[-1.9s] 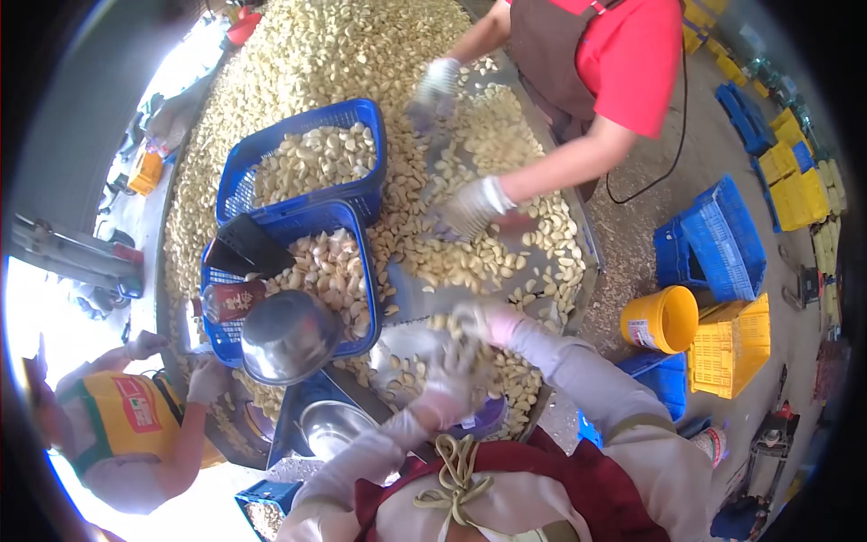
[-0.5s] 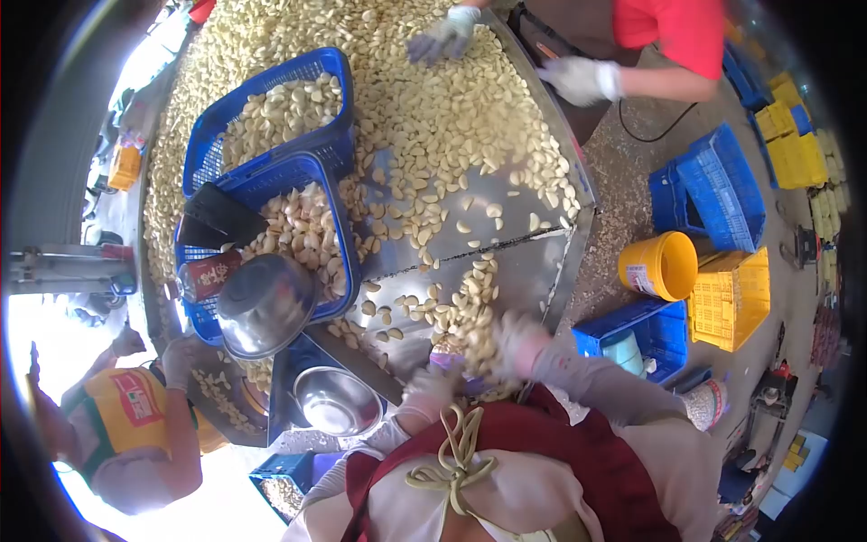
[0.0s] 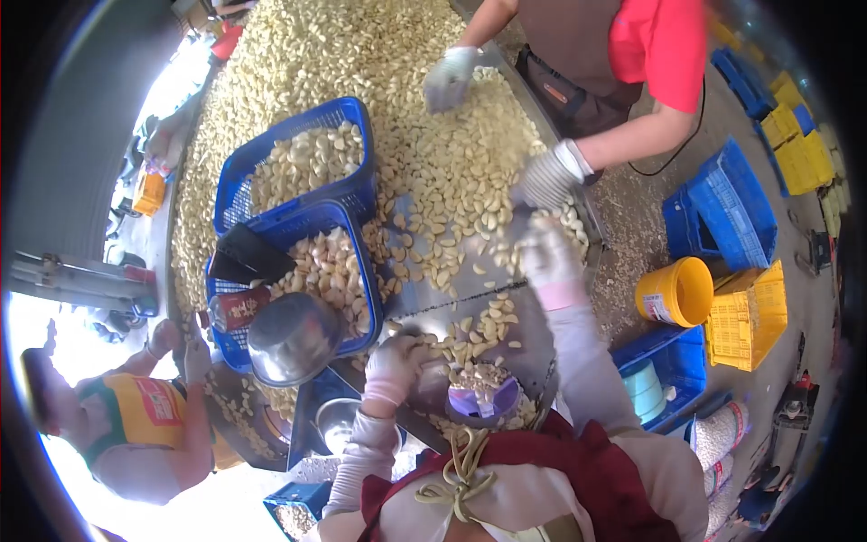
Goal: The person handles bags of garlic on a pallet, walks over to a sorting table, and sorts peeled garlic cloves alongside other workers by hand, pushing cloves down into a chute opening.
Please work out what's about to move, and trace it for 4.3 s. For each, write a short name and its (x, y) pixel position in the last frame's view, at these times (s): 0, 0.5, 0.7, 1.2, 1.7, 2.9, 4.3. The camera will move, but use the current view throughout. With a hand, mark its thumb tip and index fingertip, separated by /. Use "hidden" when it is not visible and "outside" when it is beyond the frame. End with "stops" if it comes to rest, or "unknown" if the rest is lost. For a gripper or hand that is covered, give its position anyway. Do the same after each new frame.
left hand: (424, 350)/(419, 344) (441, 304)/(429, 295) (443, 306)/(428, 295) (439, 295)/(416, 273) (439, 297)/(426, 277) (439, 297)/(409, 275) (483, 400)/(470, 356)
right hand: (495, 254)/(493, 258) (413, 253)/(412, 242) (374, 185)/(376, 173) (445, 247)/(437, 229) (445, 182)/(442, 177) (461, 265)/(457, 244) (504, 396)/(495, 355)

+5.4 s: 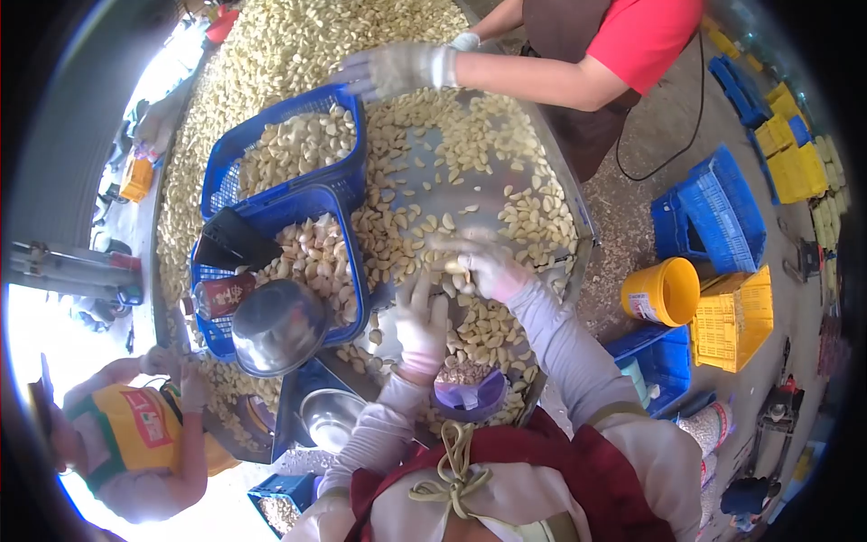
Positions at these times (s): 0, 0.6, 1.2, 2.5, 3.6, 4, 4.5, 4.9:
pile of peeled garlic cloves: (481, 332) (472, 284) (472, 284) (472, 318) (451, 334) stops
large garlic clove: (458, 274) (444, 297) (431, 294) (495, 306) (256, 145) hidden hidden hidden
left hand: (438, 299)/(431, 279) (429, 292)/(439, 299) (441, 302)/(425, 279) (434, 245)/(435, 245) (410, 305)/(407, 295) (399, 300)/(396, 290) (413, 283)/(405, 271) (444, 303)/(444, 290)
right hand: (460, 253)/(440, 242) (455, 280)/(456, 307) (461, 276)/(449, 282) (499, 317)/(498, 314) (338, 150)/(344, 148) (397, 235)/(399, 227) (396, 236)/(400, 227) (440, 296)/(456, 297)

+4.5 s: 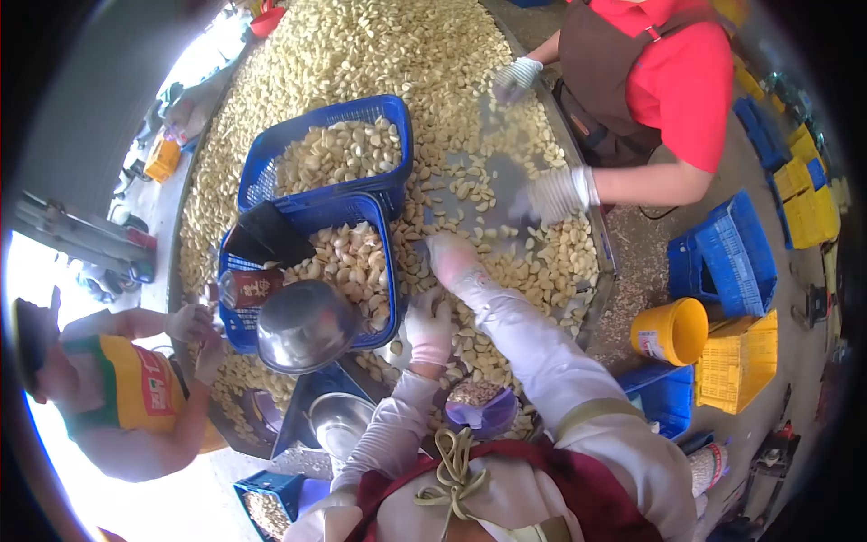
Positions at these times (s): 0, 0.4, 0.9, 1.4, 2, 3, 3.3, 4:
pile of peeled garlic cloves: (477, 346) (477, 346) (508, 328) (492, 340) (495, 383) (503, 402) (513, 396) (477, 305)
left hand: (441, 300)/(434, 287) (470, 321)/(471, 309) (482, 282)/(470, 249) (462, 409)/(457, 390) (482, 339)/(485, 331) (467, 424)/(474, 398) (498, 377)/(503, 363) (471, 353)/(478, 350)
right hand: (428, 252)/(433, 244) (467, 315)/(481, 317) (535, 274)/(554, 239) (520, 381)/(524, 352) (483, 329)/(493, 337) (518, 374)/(508, 364) (532, 393)/(537, 354) (483, 323)/(487, 343)

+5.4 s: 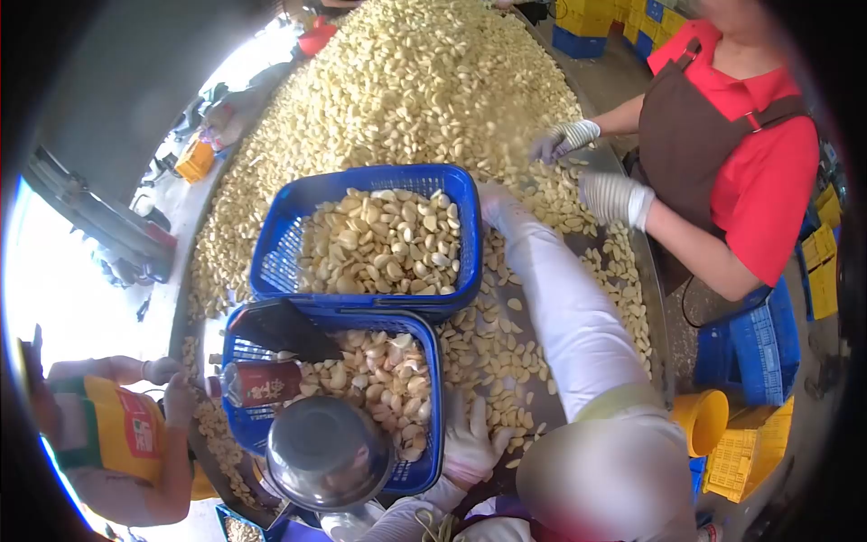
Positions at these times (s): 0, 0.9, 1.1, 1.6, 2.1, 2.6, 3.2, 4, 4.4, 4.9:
pile of peeled garlic cloves: (494, 359) (553, 414) (551, 447) (538, 465) (532, 489) (535, 468) (526, 497) (546, 525) (546, 525) (529, 509)
left hand: (506, 431)/(478, 397) (508, 409)/(500, 381) (508, 460)/(500, 427) (506, 476)/(503, 442) (496, 486)/(480, 438) (515, 461)/(512, 424) (483, 480)/(470, 438) (524, 457)/(528, 443) (526, 491)/(518, 464) (500, 451)/(504, 449)
right hand: (451, 192)/(459, 188) (577, 383)/(580, 355) (555, 412)/(555, 393) (516, 355)/(514, 331) (508, 325)/(505, 313) (510, 334)/(509, 329) (532, 421)/(533, 421) (539, 442)/(536, 443) (520, 479)/(525, 488) (516, 434)/(525, 424)

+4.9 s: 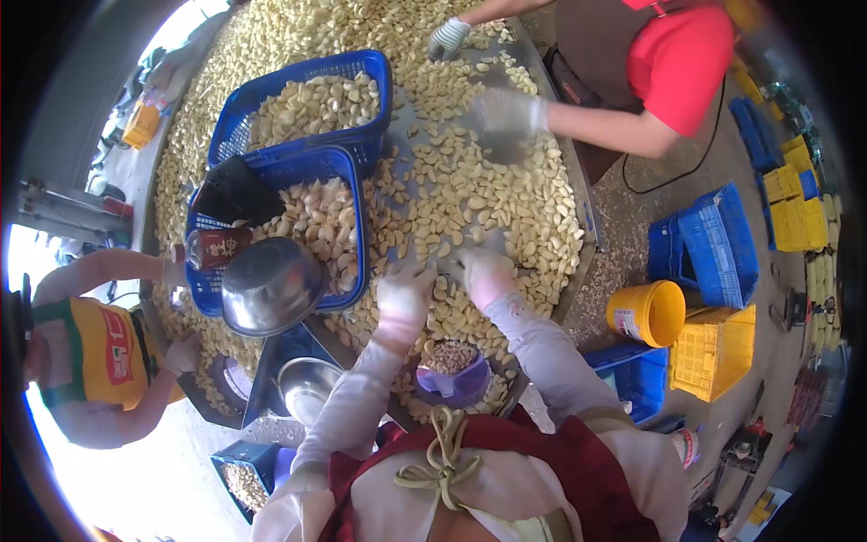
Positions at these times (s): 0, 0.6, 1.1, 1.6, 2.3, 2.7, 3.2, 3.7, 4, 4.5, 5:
pile of peeled garlic cloves: (454, 312) (463, 304) (444, 320) (457, 268) (457, 268) (457, 268) (457, 268) (457, 268) (457, 268) (457, 268) (488, 295)
handful of garlic cloves: hidden hidden hidden hidden hidden hidden hidden hidden hidden (544, 289) (447, 310)
left hand: (430, 279)/(433, 276) (452, 331)/(450, 321) (412, 254)/(419, 256) (471, 307)/(470, 305) (470, 324)/(466, 317) (468, 312)/(471, 305) (511, 325)/(516, 311) (512, 310)/(516, 303) (525, 298)/(521, 292) (552, 305)/(555, 295) (480, 330)/(490, 305)
right hand: (444, 265)/(453, 258) (494, 285)/(495, 272) (478, 284)/(469, 285) (472, 289)/(459, 305) (471, 307)/(484, 319) (477, 301)/(482, 313) (492, 279)/(498, 285) (510, 298)/(509, 305) (631, 289)/(631, 283) (562, 299)/(563, 291) (534, 304)/(531, 304)

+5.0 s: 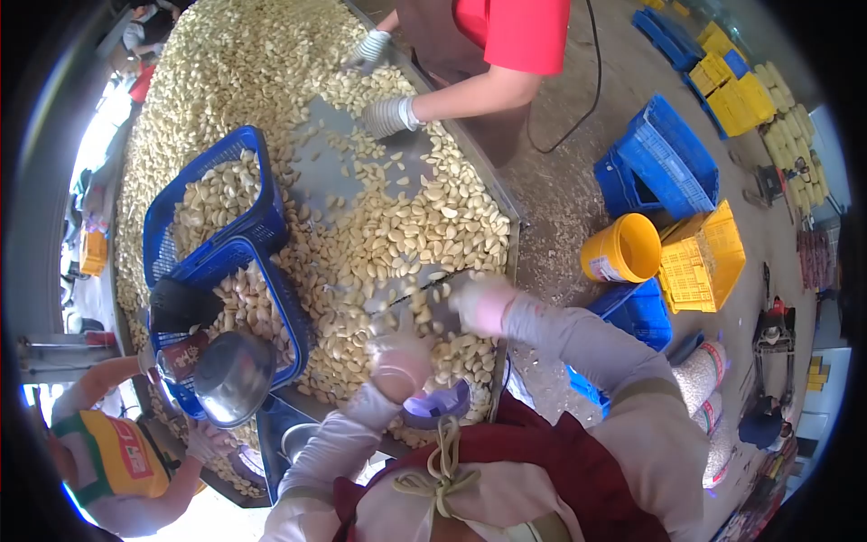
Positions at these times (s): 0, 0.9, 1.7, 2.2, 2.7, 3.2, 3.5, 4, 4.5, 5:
pile of peeled garlic cloves: (420, 318) (378, 323) (393, 344) (390, 296) (385, 293) (397, 282) (386, 303) (401, 290) (399, 300) (396, 305)
handful of garlic cloves: (396, 341) (221, 215) hidden hidden hidden hidden hidden hidden hidden hidden
left hand: (434, 349)/(435, 321) (225, 212)/(225, 213) (405, 391)/(400, 375) (373, 286)/(370, 276) (390, 290)/(385, 269) (425, 281)/(420, 253) (449, 335)/(446, 312) (398, 289)/(389, 261) (387, 283)/(387, 268) (395, 318)/(391, 305)
right hand: (476, 305)/(475, 305) (389, 253)/(390, 235) (429, 362)/(414, 345) (321, 194)/(319, 174) (415, 334)/(411, 334) (460, 221)/(461, 217) (446, 220)/(452, 217) (458, 213)/(453, 210) (440, 282)/(440, 278) (415, 259)/(414, 242)

